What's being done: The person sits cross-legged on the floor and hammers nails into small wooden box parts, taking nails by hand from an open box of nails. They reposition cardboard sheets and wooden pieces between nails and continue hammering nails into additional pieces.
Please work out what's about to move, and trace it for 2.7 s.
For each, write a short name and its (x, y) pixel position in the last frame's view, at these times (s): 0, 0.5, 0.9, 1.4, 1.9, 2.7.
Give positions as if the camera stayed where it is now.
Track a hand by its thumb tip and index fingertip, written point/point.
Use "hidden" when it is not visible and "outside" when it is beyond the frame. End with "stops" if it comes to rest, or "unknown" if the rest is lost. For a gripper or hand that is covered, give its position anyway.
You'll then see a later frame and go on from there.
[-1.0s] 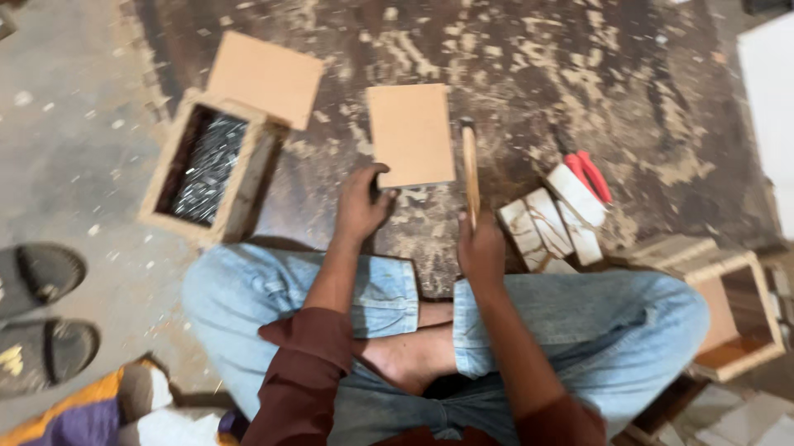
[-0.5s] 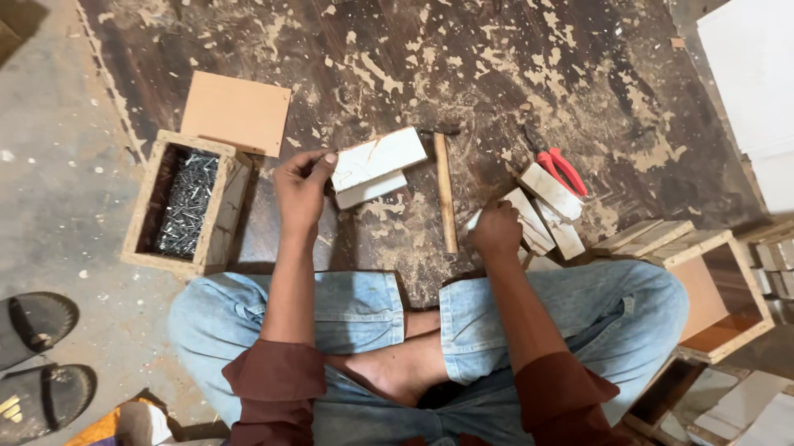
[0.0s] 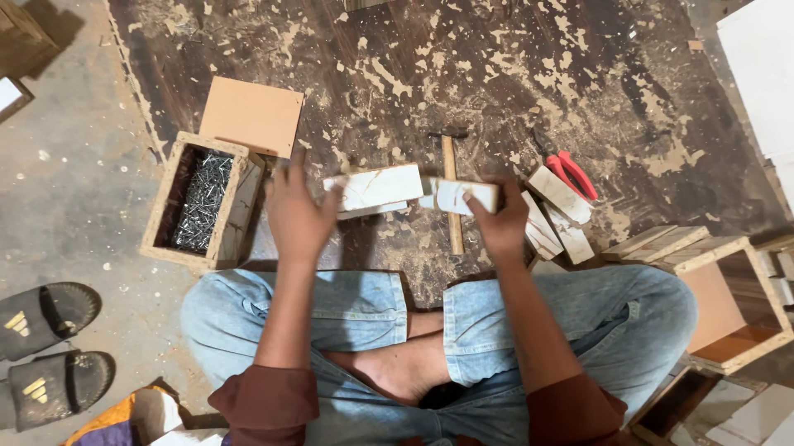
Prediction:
partly built box with white sides and tan base: (373, 191) (393, 200) (395, 199) (397, 199) (394, 198) (387, 205)
white marble-patterned wooden piece: (463, 196) (431, 202) (487, 166) (521, 183) (429, 198) hidden
left hand: (347, 186)/(322, 159) (386, 224)/(398, 175) (387, 222)/(395, 173) (389, 223)/(396, 174) (391, 223)/(396, 175) (416, 226)/(410, 178)
right hand: (468, 198)/(483, 179) (415, 209)/(425, 183) (509, 181)/(529, 168) (540, 182)/(504, 152) (410, 207)/(428, 176) (399, 223)/(407, 203)

